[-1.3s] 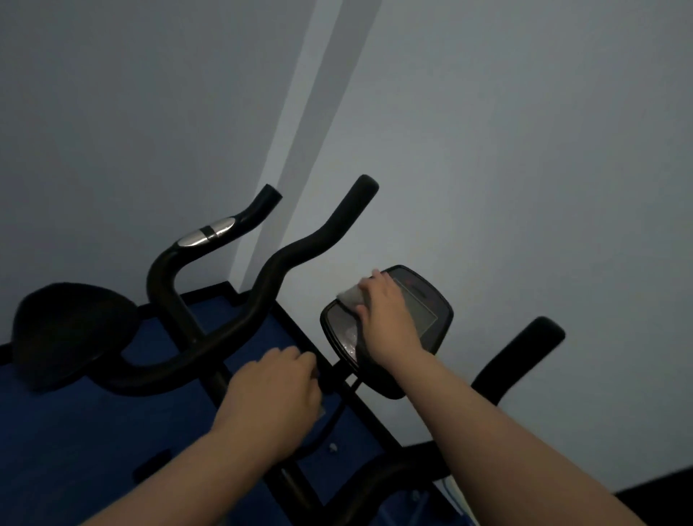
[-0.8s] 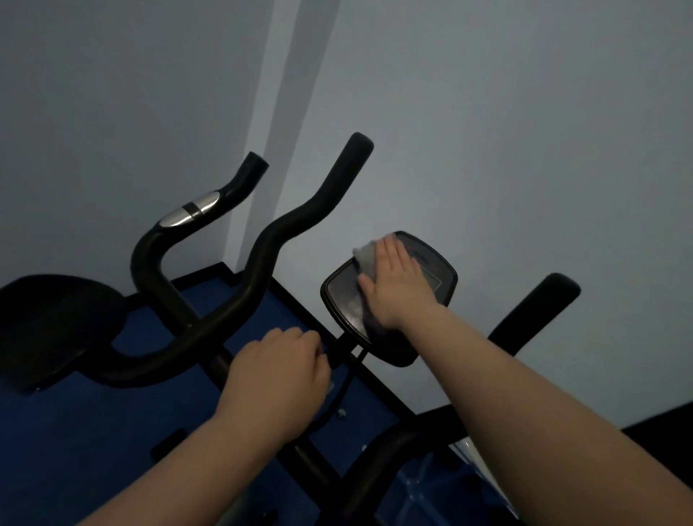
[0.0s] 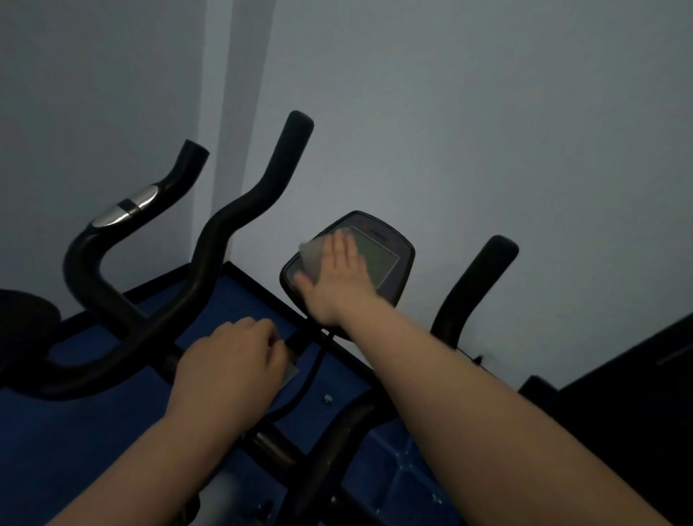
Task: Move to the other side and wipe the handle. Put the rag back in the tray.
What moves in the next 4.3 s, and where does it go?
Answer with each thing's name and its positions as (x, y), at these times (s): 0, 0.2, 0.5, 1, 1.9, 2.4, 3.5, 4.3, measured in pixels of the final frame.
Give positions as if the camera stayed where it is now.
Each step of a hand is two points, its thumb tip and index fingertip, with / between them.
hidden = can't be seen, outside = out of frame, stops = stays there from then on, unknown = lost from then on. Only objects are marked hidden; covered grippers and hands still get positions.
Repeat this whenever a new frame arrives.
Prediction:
gray cleaning rag: (316, 256) (355, 290) (345, 226) (367, 274) (469, 506) outside (571, 512) (488, 431)
left hand: (281, 330)/(279, 341) (284, 332)/(283, 340) (280, 327)/(278, 340) (278, 330)/(279, 339) (374, 432)/(388, 435) outside (516, 473)/(510, 480) (481, 443)/(480, 450)
right hand: (296, 275)/(330, 235) (338, 311)/(370, 268) (326, 236)/(361, 209) (353, 292)/(385, 253) (433, 513)/(467, 486) outside (563, 506)/(571, 511) (489, 438)/(490, 425)

